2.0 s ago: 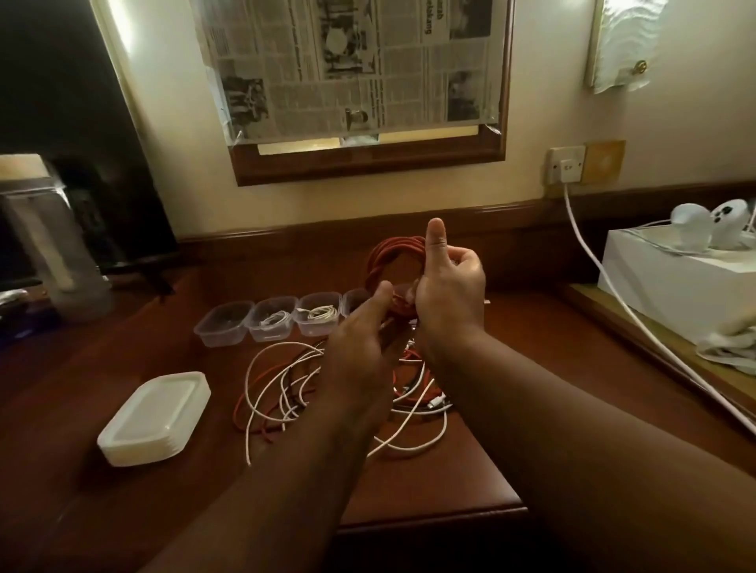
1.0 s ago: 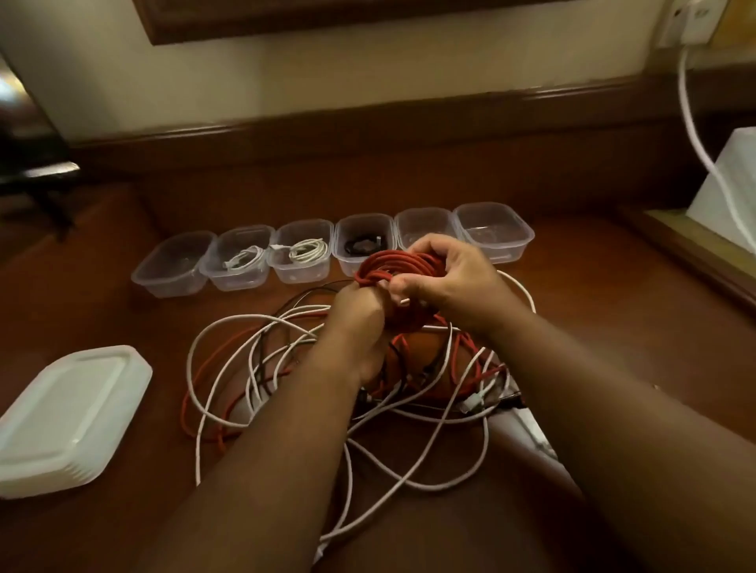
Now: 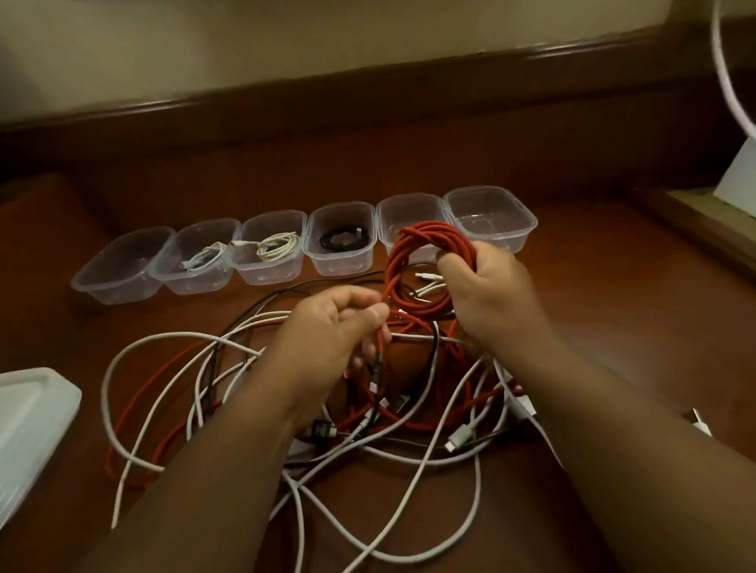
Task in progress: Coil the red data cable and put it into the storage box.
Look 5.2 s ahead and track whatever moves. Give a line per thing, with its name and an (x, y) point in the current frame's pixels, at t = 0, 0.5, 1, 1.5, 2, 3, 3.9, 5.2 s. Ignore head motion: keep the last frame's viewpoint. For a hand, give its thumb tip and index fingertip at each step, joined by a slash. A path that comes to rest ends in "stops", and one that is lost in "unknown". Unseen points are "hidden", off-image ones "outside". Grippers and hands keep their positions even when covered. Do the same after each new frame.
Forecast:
red data cable: (428, 267) (394, 260) (398, 268) (377, 295) (368, 292) (354, 318) (368, 299) (299, 212)
left hand: (382, 309)/(390, 301) (355, 298)/(359, 277) (370, 290)/(366, 260) (354, 288)/(341, 268) (355, 289)/(336, 263) (343, 313)/(338, 278) (372, 302)/(372, 250) (370, 248)/(352, 75)
right hand: (440, 252)/(441, 278) (404, 256)/(393, 262) (409, 254)/(397, 273) (401, 269)/(406, 250) (370, 315)/(373, 305) (360, 331)/(364, 323) (375, 313)/(379, 323) (313, 152)/(333, 265)

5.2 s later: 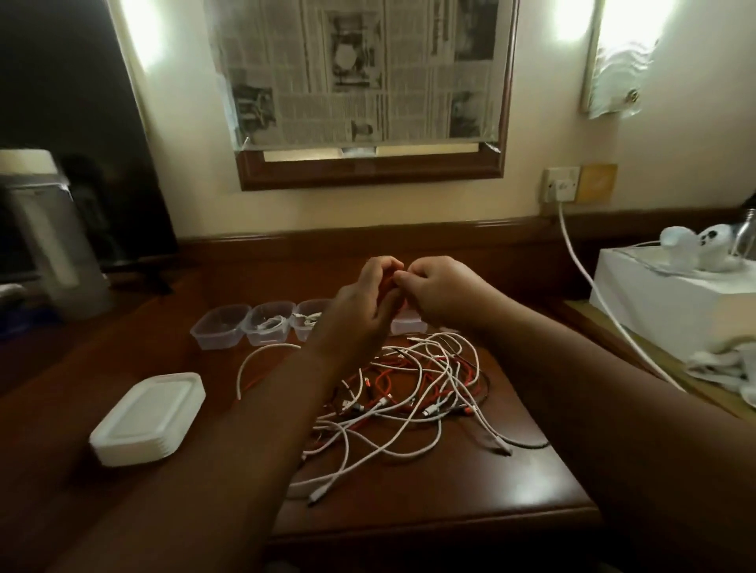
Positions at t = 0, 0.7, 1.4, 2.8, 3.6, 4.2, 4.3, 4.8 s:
red data cable: (390, 281) (371, 218) (381, 236) (269, 296) (257, 305) (270, 309) (273, 314) (270, 322)
black data cable: hidden (337, 308) (355, 417) stops
left hand: (404, 286)/(400, 259) (355, 199)/(361, 189) (351, 220)/(356, 215) (254, 290)/(252, 291) (239, 299)/(236, 304) (253, 300)/(249, 308) (258, 304)/(253, 309) (263, 320)/(260, 320)
right hand: (393, 271)/(395, 291) (376, 243)/(363, 249) (388, 229)/(390, 238) (281, 290)/(285, 298) (279, 328)/(277, 316) (287, 293)/(278, 296) (282, 297)/(281, 303) (280, 317)/(286, 316)

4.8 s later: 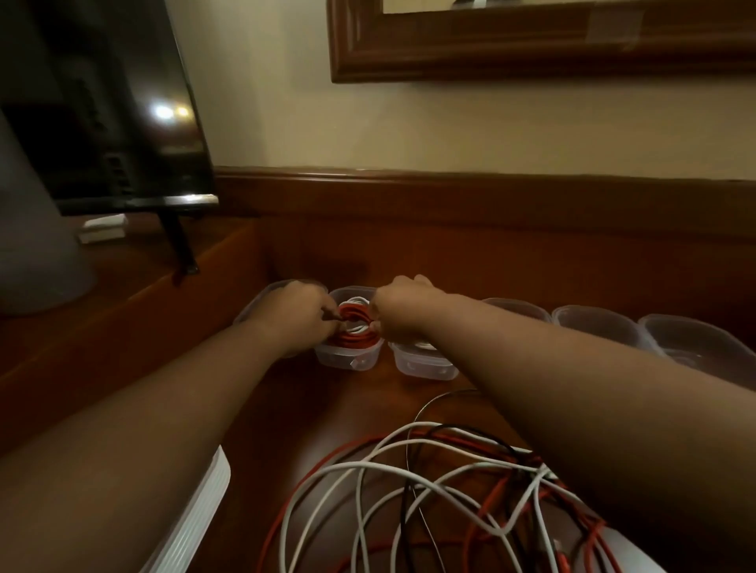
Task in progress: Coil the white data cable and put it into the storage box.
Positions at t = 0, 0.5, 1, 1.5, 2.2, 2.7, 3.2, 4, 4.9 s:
white data cable: (378, 467) (378, 467) (555, 351) hidden hidden outside outside hidden hidden
left hand: (344, 323)/(339, 320) (359, 350)/(351, 364) (442, 296)/(491, 354) unknown
right hand: (372, 323)/(380, 319) (414, 354)/(413, 365) outside/(616, 570) outside outside unknown

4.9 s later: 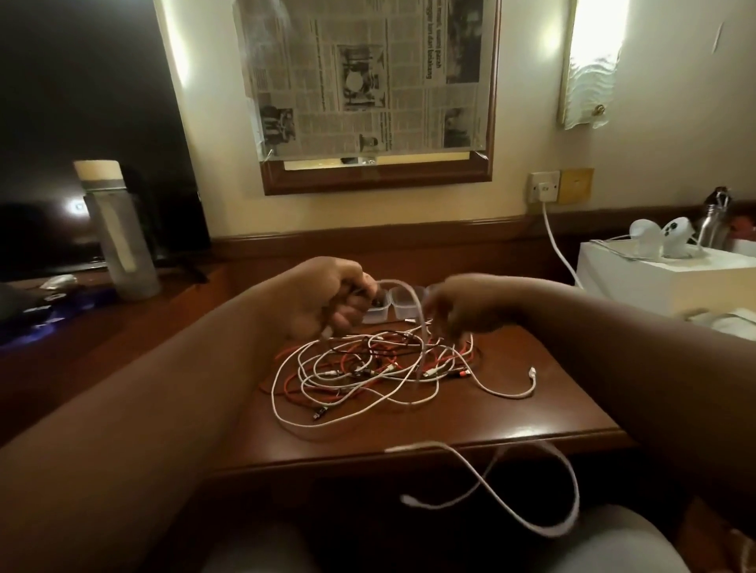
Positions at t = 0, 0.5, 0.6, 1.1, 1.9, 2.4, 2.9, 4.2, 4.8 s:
white data cable: (413, 301) (401, 283) (389, 277) (395, 279) (385, 322) (405, 278) (413, 253) (397, 276) (387, 302)
left hand: (365, 288)/(372, 296) (392, 261)/(400, 264) (387, 261)/(393, 269) (382, 299)/(391, 294) (394, 290)/(402, 292) (392, 300)/(398, 301) (398, 296)/(404, 300) (390, 285)/(386, 285) (394, 271)/(390, 295)
right hand: (443, 335)/(419, 324) (368, 289)/(364, 302) (372, 284)/(371, 301) (393, 263)/(388, 272) (385, 286)/(378, 298) (389, 282)/(396, 294) (413, 226)/(410, 243) (383, 276)/(387, 303) (385, 259)/(390, 295)

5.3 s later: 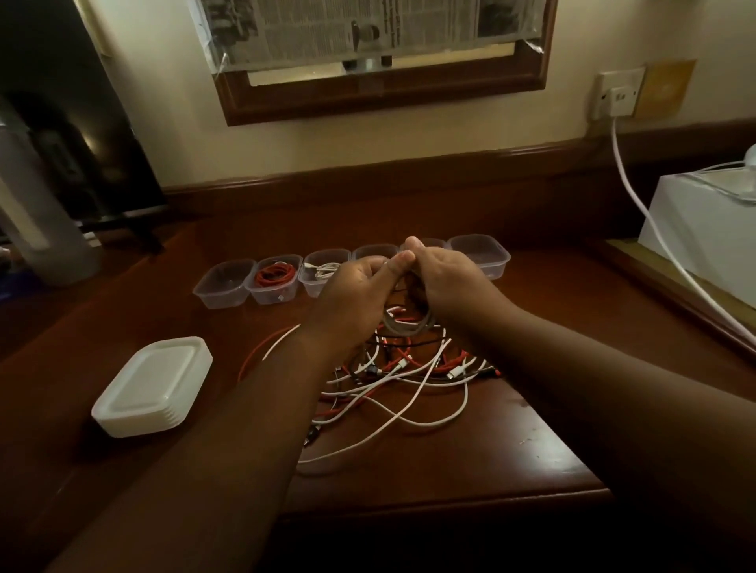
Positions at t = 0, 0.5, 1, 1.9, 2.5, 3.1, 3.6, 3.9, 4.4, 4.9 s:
white data cable: (408, 310) (425, 310) (436, 287) (432, 290) (437, 286) (441, 275) (435, 279) (430, 280) (429, 288) (425, 285)
left hand: (406, 251)/(417, 275) (420, 280)/(428, 307) (419, 277)/(425, 273) (429, 293)/(424, 282) (421, 286)/(419, 297) (423, 285)/(431, 283) (423, 288)/(423, 280) (410, 282)/(409, 275) (423, 305)/(418, 280) (415, 296)/(412, 279)
right hand: (409, 243)/(391, 252) (418, 288)/(410, 301) (443, 274)/(445, 295) (433, 283)/(437, 297) (442, 276)/(448, 289) (460, 261)/(450, 281) (448, 271)/(444, 286) (439, 274)/(434, 293) stops

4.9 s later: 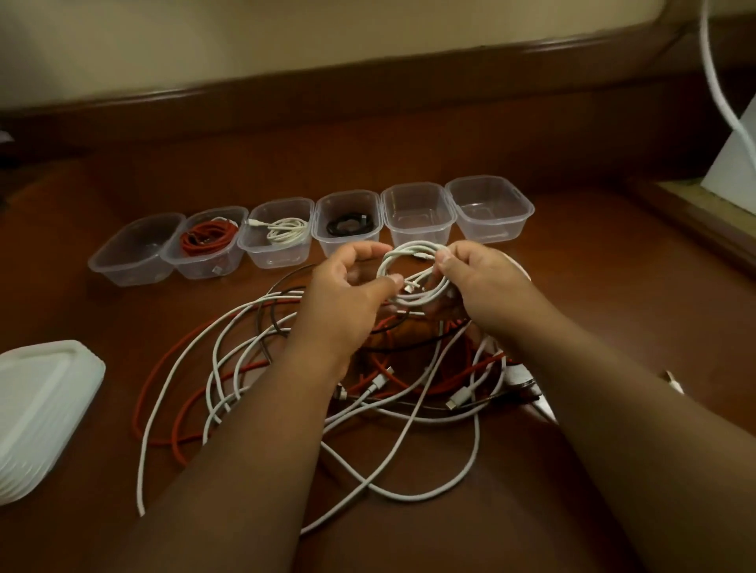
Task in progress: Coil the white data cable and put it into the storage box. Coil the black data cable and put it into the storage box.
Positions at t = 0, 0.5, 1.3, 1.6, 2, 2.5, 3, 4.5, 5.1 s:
white data cable: (413, 272) (334, 233) (356, 230) (345, 231) stops
black data cable: (396, 347) (396, 347) (396, 347) (362, 299) (346, 232) outside hidden hidden hidden
left hand: (398, 277)/(394, 250) (322, 227)/(321, 224) (344, 224)/(329, 222) (363, 239)/(344, 254) (352, 258)/(329, 253) (303, 111)/(294, 133) (301, 28)/(308, 103) outside (416, 263)/(425, 291)
right hand: (436, 248)/(428, 276) (367, 225)/(381, 261) (377, 290)/(378, 284) (386, 284)/(384, 278) (372, 210)/(368, 206) (388, 117)/(394, 112) (381, 155)/(403, 159) (277, 218)/(319, 206) outside/(478, 44)

